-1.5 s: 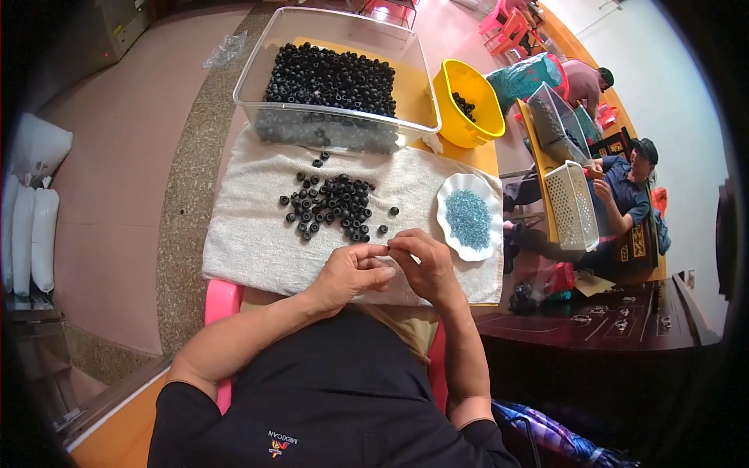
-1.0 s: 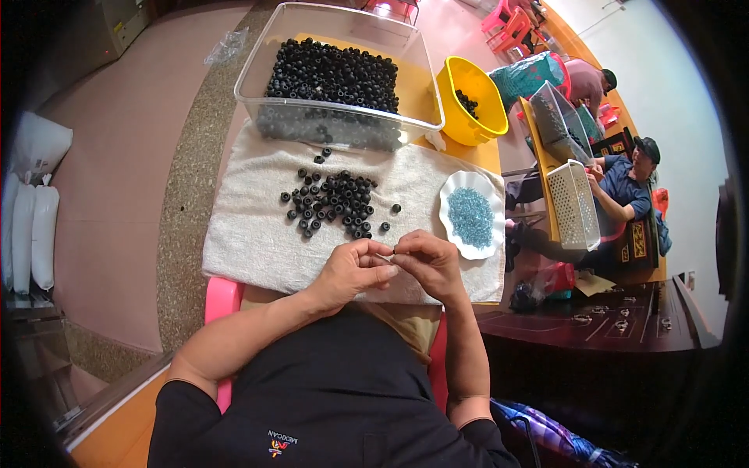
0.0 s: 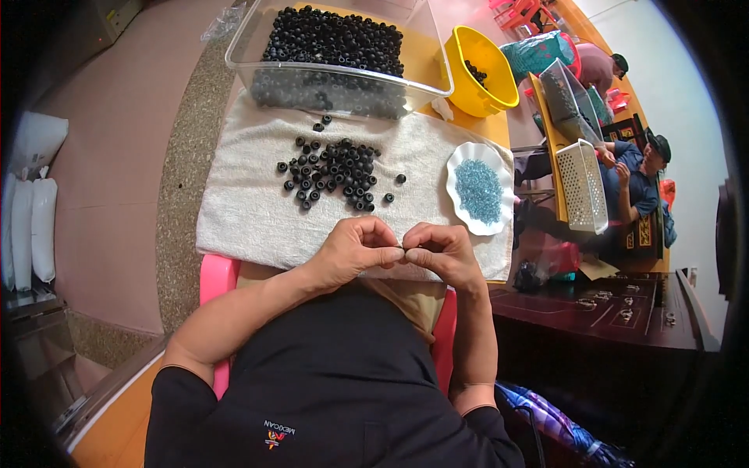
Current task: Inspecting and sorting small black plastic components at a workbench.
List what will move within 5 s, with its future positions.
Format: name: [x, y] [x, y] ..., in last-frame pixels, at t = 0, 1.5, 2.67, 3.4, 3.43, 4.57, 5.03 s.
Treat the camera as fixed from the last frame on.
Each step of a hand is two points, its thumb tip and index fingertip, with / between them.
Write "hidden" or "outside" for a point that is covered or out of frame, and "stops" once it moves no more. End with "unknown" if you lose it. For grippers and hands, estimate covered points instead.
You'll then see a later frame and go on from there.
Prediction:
right hand: [408, 256]/[406, 249] [403, 247]/[404, 236] [388, 257]/[402, 236] [390, 253]/[398, 237] [390, 253]/[397, 239] [428, 166]/[430, 152] [401, 195]/[404, 185]

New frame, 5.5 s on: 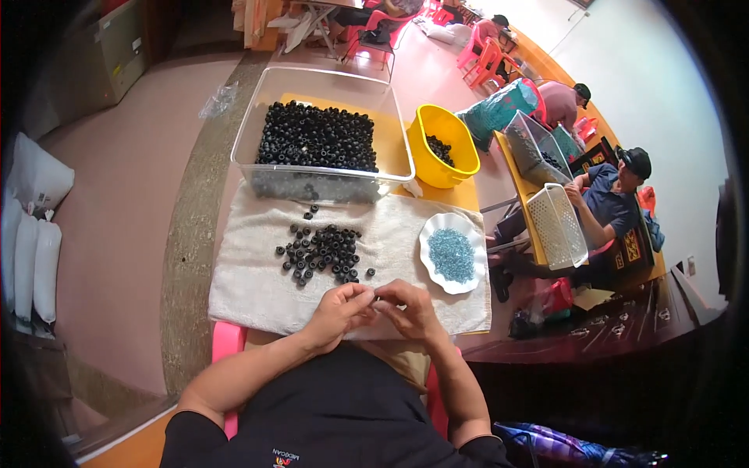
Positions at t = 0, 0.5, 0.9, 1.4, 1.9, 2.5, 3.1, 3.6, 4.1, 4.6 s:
right hand: [376, 305]/[378, 293] [375, 312]/[374, 304] [374, 308]/[378, 293] [375, 309]/[382, 298] [422, 294]/[427, 285] [432, 285]/[437, 271] [433, 283]/[439, 266] [435, 285]/[437, 276] [436, 284]/[439, 278] [440, 282]/[443, 276]

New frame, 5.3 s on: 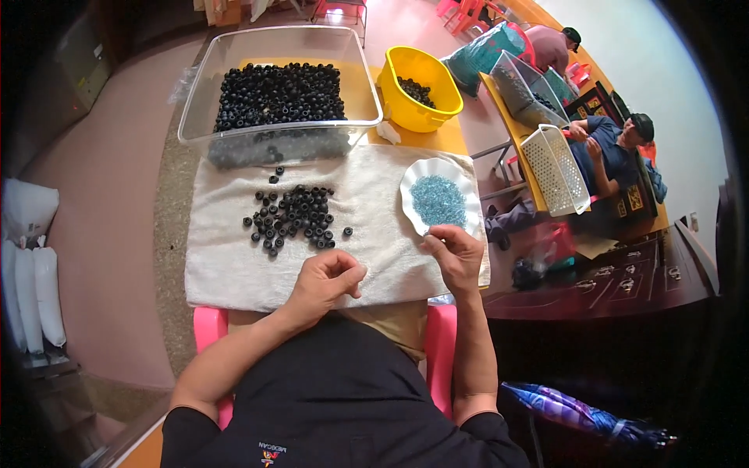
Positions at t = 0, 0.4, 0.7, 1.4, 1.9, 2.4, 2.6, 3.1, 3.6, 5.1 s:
tiny translucent blue insert: [424, 238] [392, 259] [386, 258] [381, 257] [382, 256] hidden hidden hidden hidden hidden
left hand: [359, 271]/[362, 268] [384, 266]/[389, 255] [379, 263]/[379, 261] [376, 258]/[377, 263] [376, 261]/[377, 267] [371, 256]/[372, 263] [365, 249]/[366, 256] [340, 228]/[347, 232] [330, 219]/[336, 222] [355, 261]/[355, 264]
right hand: [429, 239]/[431, 232] [396, 264]/[393, 256] [388, 266]/[385, 259] [386, 267]/[385, 260] [388, 264]/[390, 262] [383, 260]/[385, 251] [394, 254]/[394, 246] [410, 249]/[412, 242] [384, 261]/[381, 251] [364, 264]/[360, 258]

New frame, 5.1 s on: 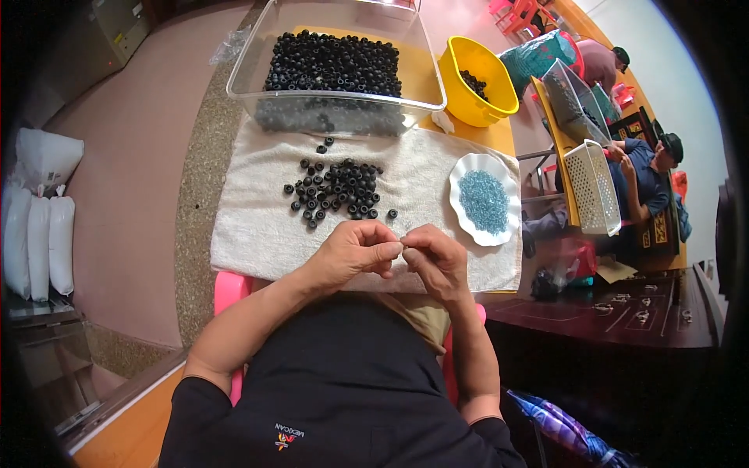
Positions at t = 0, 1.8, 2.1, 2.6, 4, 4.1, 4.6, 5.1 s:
left hand: [397, 246]/[396, 249] [398, 260]/[398, 256] [398, 260]/[397, 256] [398, 256]/[402, 254] [400, 263]/[403, 259] [399, 263]/[401, 258] [399, 272]/[397, 261] [399, 275]/[395, 266]
right hand: [405, 250]/[402, 244] [409, 262]/[403, 258] [408, 262]/[399, 260] [408, 265]/[405, 258] [431, 261]/[427, 256] [432, 262]/[428, 257] [418, 274]/[418, 270] [406, 281]/[410, 272]

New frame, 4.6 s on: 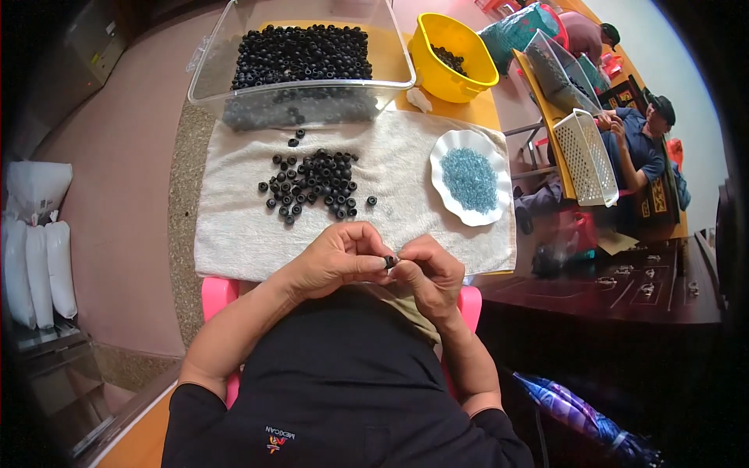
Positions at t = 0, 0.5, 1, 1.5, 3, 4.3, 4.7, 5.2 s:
right hand: [402, 262]/[402, 258] [391, 270]/[393, 261] [391, 261]/[391, 246] [406, 226]/[404, 216] [386, 190]/[385, 182] [399, 255]/[399, 251] [399, 252]/[396, 253] [398, 252]/[399, 247]

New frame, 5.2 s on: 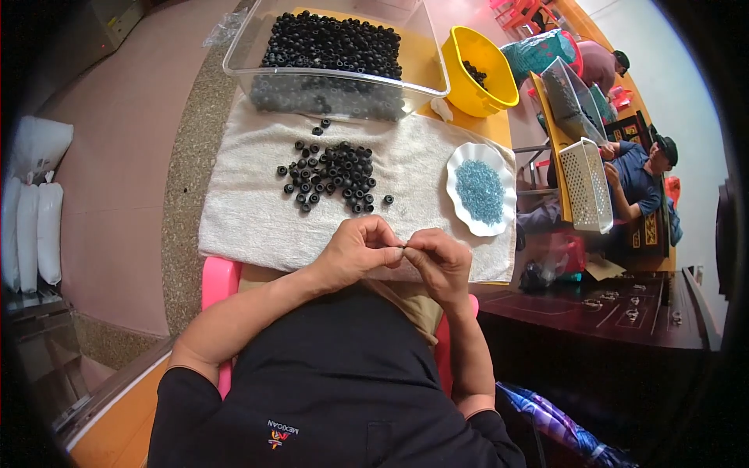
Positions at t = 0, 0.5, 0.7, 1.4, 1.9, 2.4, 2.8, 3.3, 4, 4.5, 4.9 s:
small black plastic cap: [404, 247] [406, 244] [405, 244] [420, 230] [430, 220] hidden hidden hidden hidden hidden hidden
small black plastic cap: [387, 200] [387, 200] [387, 200] [387, 200] [387, 200] [387, 200] [387, 200] [387, 202] [410, 242] [405, 243] [403, 243]
left hand: [399, 253]/[394, 247] [399, 250]/[391, 245] [400, 248]/[392, 243] [399, 253]/[389, 247] [401, 247]/[399, 241] [401, 250]/[398, 244] [405, 269]/[400, 266] [407, 276]/[400, 272] [398, 235]/[400, 239] [398, 241]/[399, 239] [396, 244]/[400, 236]
right hand: [408, 252]/[409, 247] [411, 249]/[413, 238] [408, 256]/[416, 237] [397, 260]/[404, 245] [428, 227]/[438, 214] [517, 98]/[524, 87] [413, 222]/[415, 210] [400, 211]/[388, 198] [402, 248]/[410, 232] [404, 255]/[408, 240] [411, 251]/[411, 247]

